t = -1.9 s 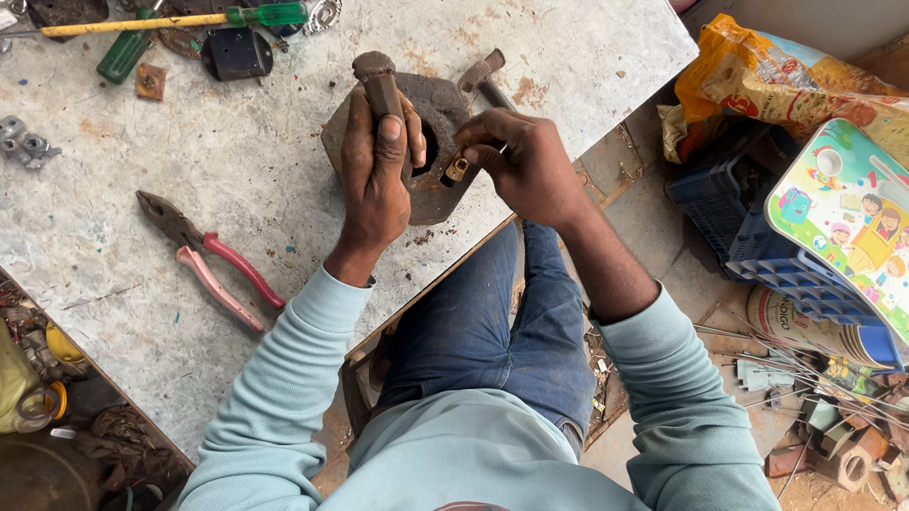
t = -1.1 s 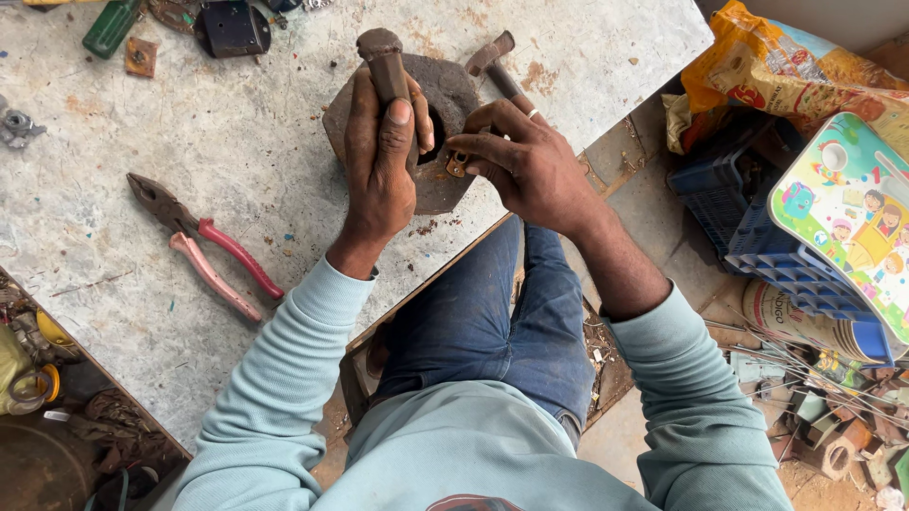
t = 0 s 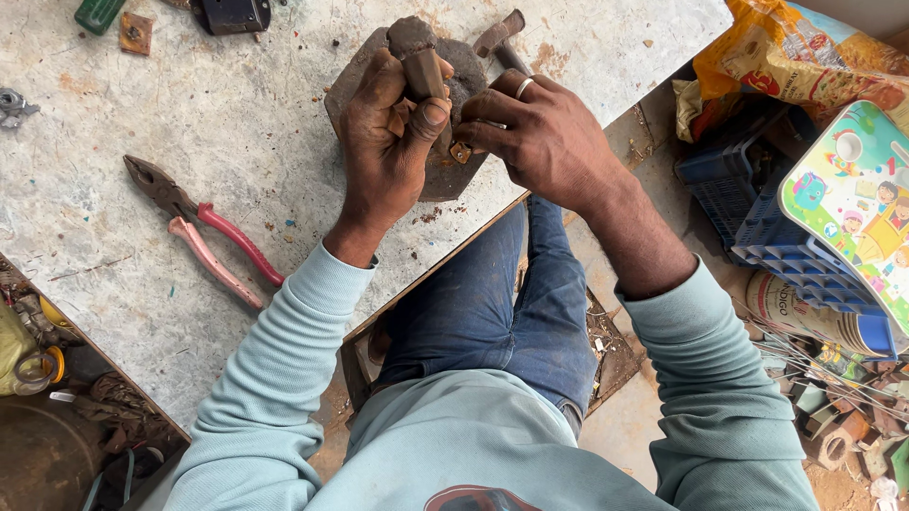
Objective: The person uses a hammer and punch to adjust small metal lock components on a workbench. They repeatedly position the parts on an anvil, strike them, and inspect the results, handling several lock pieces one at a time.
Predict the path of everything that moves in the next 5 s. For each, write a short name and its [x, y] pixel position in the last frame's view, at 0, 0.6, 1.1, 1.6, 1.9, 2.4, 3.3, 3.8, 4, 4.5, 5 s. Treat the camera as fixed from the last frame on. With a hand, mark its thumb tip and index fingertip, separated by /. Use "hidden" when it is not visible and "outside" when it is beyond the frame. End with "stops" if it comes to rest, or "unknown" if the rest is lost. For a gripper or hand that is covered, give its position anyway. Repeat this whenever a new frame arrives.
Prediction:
steel punch with mushroomed head: [426, 78] [441, 92] [446, 100] [454, 113] [456, 115] [459, 118] [484, 136] [483, 131] [483, 132] [465, 124] [416, 79]
metal claw hammer: [517, 65] [517, 65] [517, 65] [517, 65] [517, 65] [517, 65] [531, 93] [663, 83] [694, 157] outside [537, 102]
left hand: [446, 114]/[447, 81] [463, 125]/[458, 86] [469, 136]/[465, 87] [482, 156]/[476, 101] [483, 157]/[476, 106] [483, 156]/[478, 108] [505, 177]/[499, 132] [504, 171]/[495, 123] [504, 169]/[491, 128] [485, 157]/[481, 131] [431, 105]/[437, 90]
right hand: [486, 145]/[457, 131] [491, 139]/[467, 134] [488, 142]/[459, 129] [491, 142]/[468, 129] [489, 141]/[466, 126] [492, 142]/[469, 129] [538, 143]/[561, 106] [659, 150]/[640, 139] [709, 206]/[724, 144] [895, 232]/outside [555, 133]/[566, 112]

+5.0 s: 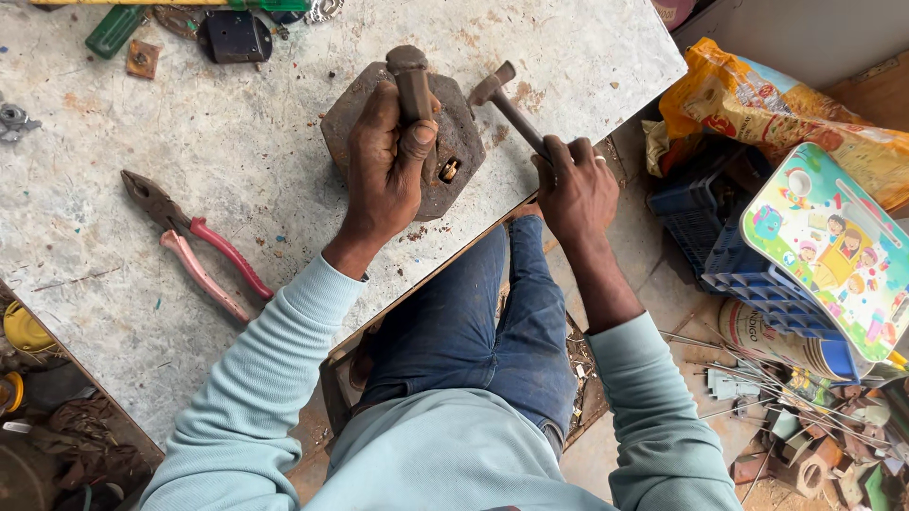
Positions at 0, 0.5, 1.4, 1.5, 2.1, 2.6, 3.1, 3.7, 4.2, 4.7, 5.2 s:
steel punch with mushroomed head: [416, 102] [412, 95] [408, 97] [408, 96] [408, 99] [411, 103] [418, 107] [419, 109] [420, 111] [422, 114] [435, 132]
metal claw hammer: [523, 128] [512, 90] stops
left hand: [430, 124]/[434, 113] [429, 114]/[432, 104] [424, 118]/[427, 108] [424, 118]/[428, 111] [432, 127]/[426, 103] [440, 129]/[426, 103] [450, 137]/[432, 107] [450, 139]/[433, 108] [449, 137]/[435, 106] [453, 140]/[436, 111] [470, 166]/[448, 124]
right hand: [537, 159]/[547, 140] [465, 163]/[454, 153] [466, 172]/[456, 152] [471, 162]/[451, 151] [466, 182]/[450, 160] [473, 169]/[447, 155] [479, 161]/[452, 158] stops

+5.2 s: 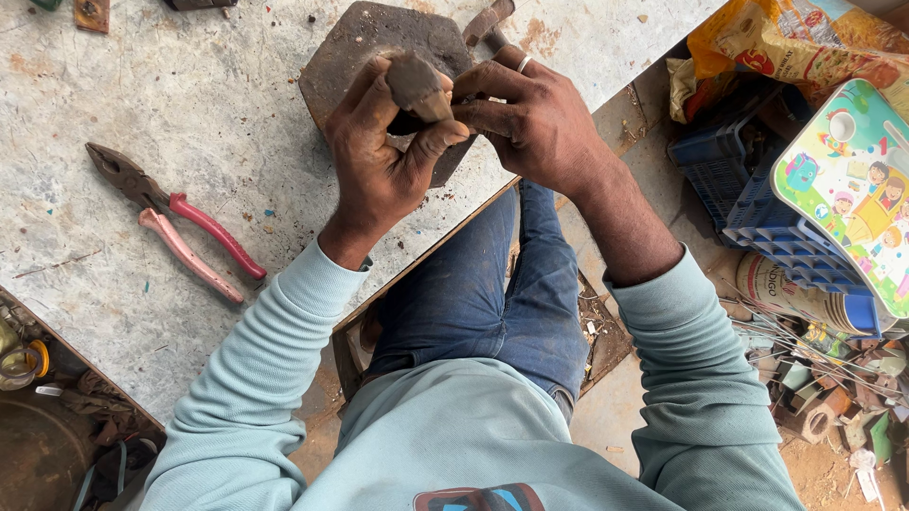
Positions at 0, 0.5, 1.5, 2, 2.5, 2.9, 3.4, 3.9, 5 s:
steel punch with mushroomed head: [428, 97] [431, 108] [448, 116] [451, 120] [454, 117] [460, 124] [472, 125] [482, 132] [475, 118]
metal claw hammer: [498, 43] [498, 43] [498, 43] [530, 81] [759, 99] [856, 165] [811, 165] outside [634, 155]
left hand: [469, 136]/[442, 86] [474, 152]/[454, 102] [489, 159]/[468, 113] [490, 157]/[471, 122] [486, 154]/[470, 115] [488, 160]/[471, 108] [497, 166]/[479, 113] [504, 170]/[497, 112] [502, 160]/[498, 107]
right hand: [477, 125]/[453, 120] [478, 125]/[459, 123] [472, 127]/[456, 111] [533, 117]/[561, 100] [734, 146]/[704, 130] [840, 210]/[858, 164] [846, 229]/[833, 155] [815, 229]/[828, 180] [682, 229]/[703, 170]

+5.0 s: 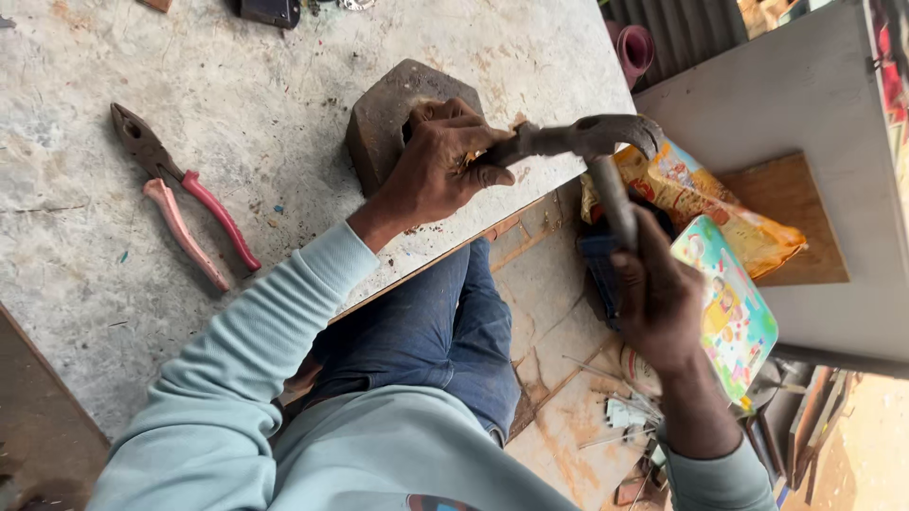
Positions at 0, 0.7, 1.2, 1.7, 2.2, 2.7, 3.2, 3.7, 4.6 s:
steel punch with mushroomed head: [497, 152] [500, 146] [483, 120] [448, 85] [445, 76] [477, 135] [459, 98] [450, 95] [460, 124]
metal claw hammer: [614, 199] [807, 183] [636, 141] [511, 118] [505, 129] stops
small brass lock piece: hidden hidden hidden [476, 155] [480, 154] [518, 146] [501, 108] [504, 122] [508, 145]
pliers with red and pink handles: [170, 180] [170, 180] [170, 180] [170, 180] [170, 180] [170, 180] [170, 180] [129, 194] [485, 294]
left hand: [515, 187]/[514, 149] [514, 178]/[508, 138] [495, 157]/[494, 141] [461, 105]/[465, 92] [453, 98]/[458, 94] [511, 161]/[508, 136] [497, 130]/[484, 112] [470, 127]/[447, 111] [485, 152]/[471, 141]
right hand: [628, 263]/[644, 225] [741, 263]/[818, 203] [628, 196]/[652, 160] [517, 147]/[528, 135] [473, 156]/[468, 139] [511, 159]/[494, 144] [535, 163]/[527, 152] [86, 252]/[130, 166] [484, 354]/[464, 327]

